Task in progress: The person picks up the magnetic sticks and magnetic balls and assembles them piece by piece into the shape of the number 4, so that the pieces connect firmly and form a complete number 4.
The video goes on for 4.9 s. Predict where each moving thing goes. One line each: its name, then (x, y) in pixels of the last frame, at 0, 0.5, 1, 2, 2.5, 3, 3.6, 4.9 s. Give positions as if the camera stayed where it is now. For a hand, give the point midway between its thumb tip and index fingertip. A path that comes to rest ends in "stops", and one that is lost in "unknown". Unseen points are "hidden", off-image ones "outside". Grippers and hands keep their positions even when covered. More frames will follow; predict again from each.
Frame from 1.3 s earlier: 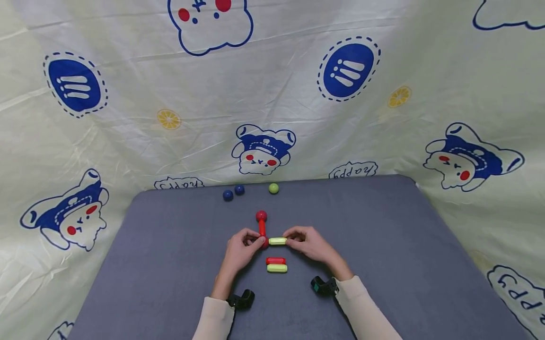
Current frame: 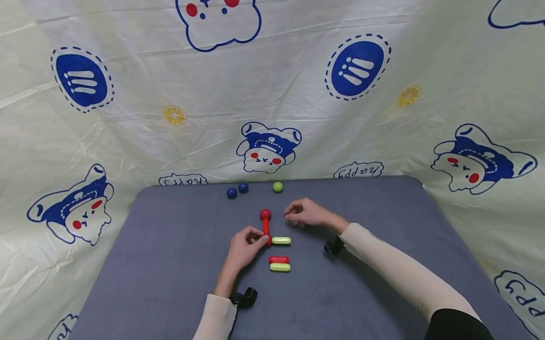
light green magnetic ball: (278, 187) (278, 187) (278, 186) (284, 210) (290, 220) (297, 231) (297, 239) (296, 241)
right hand: (295, 215) (294, 190) (288, 185) (293, 208) (301, 217) (308, 229) (308, 237) (308, 239)

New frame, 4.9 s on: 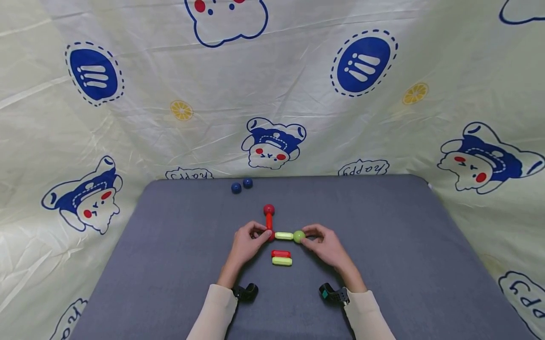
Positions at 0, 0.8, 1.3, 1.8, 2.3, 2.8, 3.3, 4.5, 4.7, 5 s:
red magnetic stick: (281, 254) (281, 254) (281, 254) (281, 254) (280, 254) (280, 255) (281, 251) (290, 227) (291, 222) (293, 218)
right hand: (311, 235) (312, 233) (308, 239) (297, 245) (293, 251) (292, 253) (295, 251) (302, 229) (303, 225) (305, 221)

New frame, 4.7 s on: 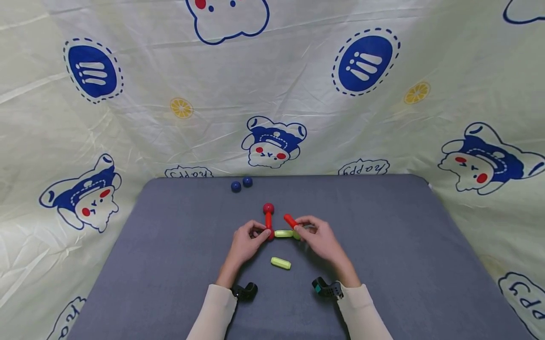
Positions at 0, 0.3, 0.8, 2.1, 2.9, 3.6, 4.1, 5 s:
red magnetic stick: (291, 222) (293, 218) (298, 212) (298, 219) stops
right hand: (303, 225) (305, 220) (308, 216) (309, 222) (309, 222) (302, 216) (288, 202) (270, 178)

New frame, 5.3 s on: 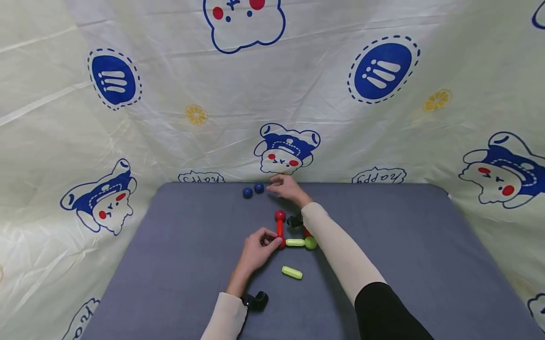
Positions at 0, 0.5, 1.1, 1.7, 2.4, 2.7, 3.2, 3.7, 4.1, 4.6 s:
blue magnetic ball: (259, 188) (259, 188) (257, 189) (267, 193) (292, 202) (300, 209) (306, 213) (310, 212) (310, 215) (308, 216)
right hand: (278, 184) (272, 185) (268, 188) (278, 191) (303, 201) (311, 208) (317, 213) stops

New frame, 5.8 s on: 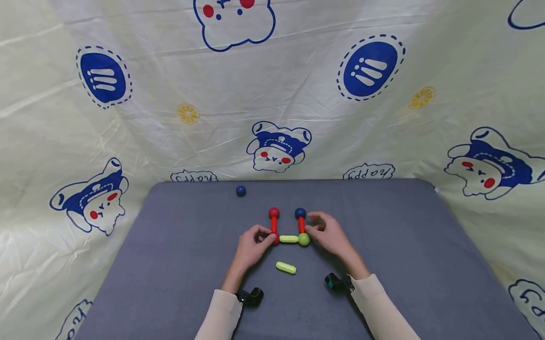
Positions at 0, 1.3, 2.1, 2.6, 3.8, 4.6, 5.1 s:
light green magnetic stick: (286, 267) (286, 267) (286, 267) (286, 267) (309, 259) (312, 252) (307, 255)
right hand: (316, 220) (311, 242) (299, 257) (293, 264) (318, 257) (322, 249) (317, 250)

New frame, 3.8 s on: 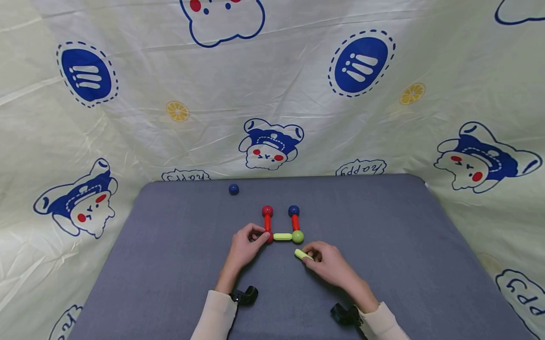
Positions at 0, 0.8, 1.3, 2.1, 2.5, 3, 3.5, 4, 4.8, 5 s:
left hand: (277, 231) (277, 231) (277, 231) (277, 231) (277, 232) (277, 231) (277, 233) (265, 220) (244, 191) (243, 188)
right hand: (312, 254) (315, 246) (311, 247) (313, 243) (313, 241) (312, 238) stops

